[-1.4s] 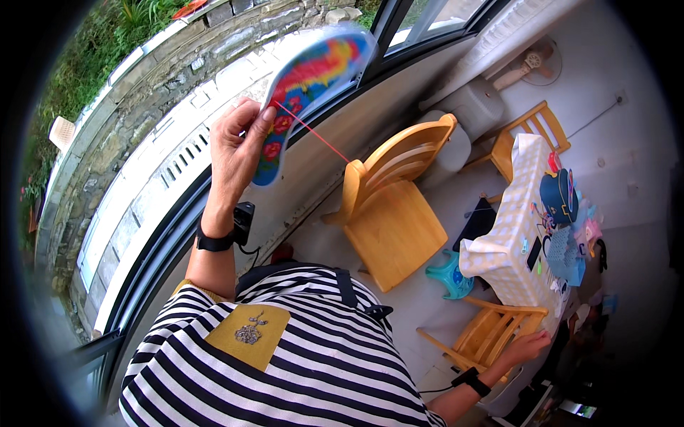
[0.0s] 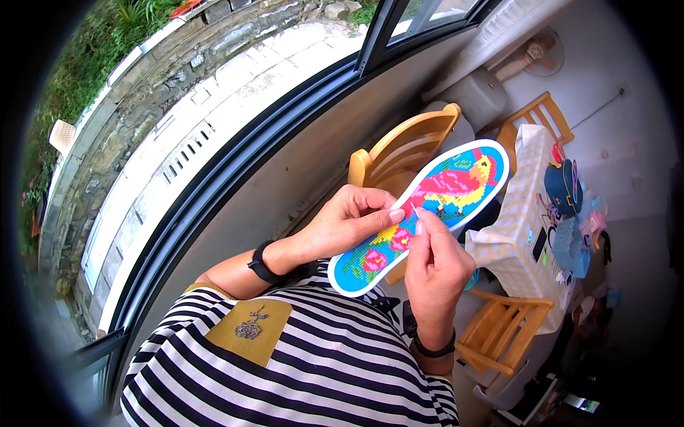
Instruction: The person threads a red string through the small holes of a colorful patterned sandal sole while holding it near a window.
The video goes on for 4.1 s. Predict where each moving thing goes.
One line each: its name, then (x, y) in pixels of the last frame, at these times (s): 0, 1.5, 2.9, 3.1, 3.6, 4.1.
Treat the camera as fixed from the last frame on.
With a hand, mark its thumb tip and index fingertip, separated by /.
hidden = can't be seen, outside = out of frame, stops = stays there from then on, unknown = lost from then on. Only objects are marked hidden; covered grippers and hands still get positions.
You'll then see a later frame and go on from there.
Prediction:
colorful embroidered sandal sole: (421, 216) (449, 214) (446, 232) (293, 165) (344, 135) (387, 169)
red thread with needle: (415, 210) (413, 205) hidden (326, 168) (350, 189) (409, 241)
left hand: (402, 214)/(409, 223) (394, 206)/(406, 195) (412, 222)/(411, 222) (265, 130)/(287, 124) (343, 141)/(370, 165) (379, 171)/(402, 213)
right hand: (421, 228)/(422, 211) (517, 234)/(516, 227) (480, 211)/(481, 207) (497, 237)/(501, 235) (493, 225)/(493, 222) (443, 207)/(441, 200)

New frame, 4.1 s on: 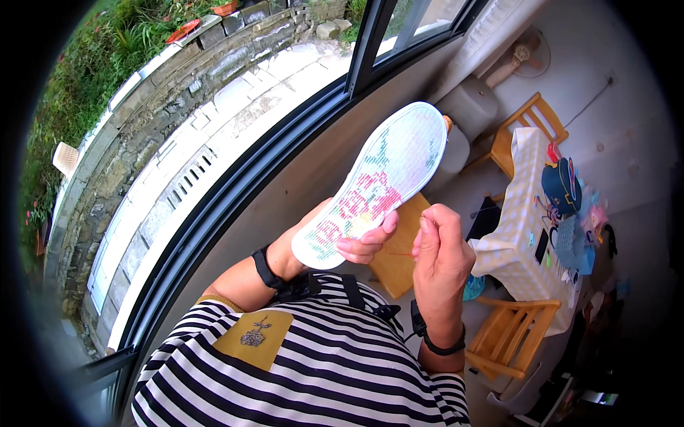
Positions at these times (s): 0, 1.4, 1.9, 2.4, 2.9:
colorful embroidered sandal sole: (373, 188) (420, 239) (415, 230) (390, 194) (373, 181)
red thread with needle: (399, 254) hidden hidden (426, 226) (419, 228)
left hand: (367, 190)/(389, 228) (406, 231)/(406, 246) (402, 225)/(405, 231) (374, 189)/(378, 198) (355, 178)/(348, 188)
right hand: (428, 219)/(426, 213) (416, 249)/(423, 230) (428, 227)/(430, 216) (484, 224)/(481, 216) (480, 237)/(478, 230)

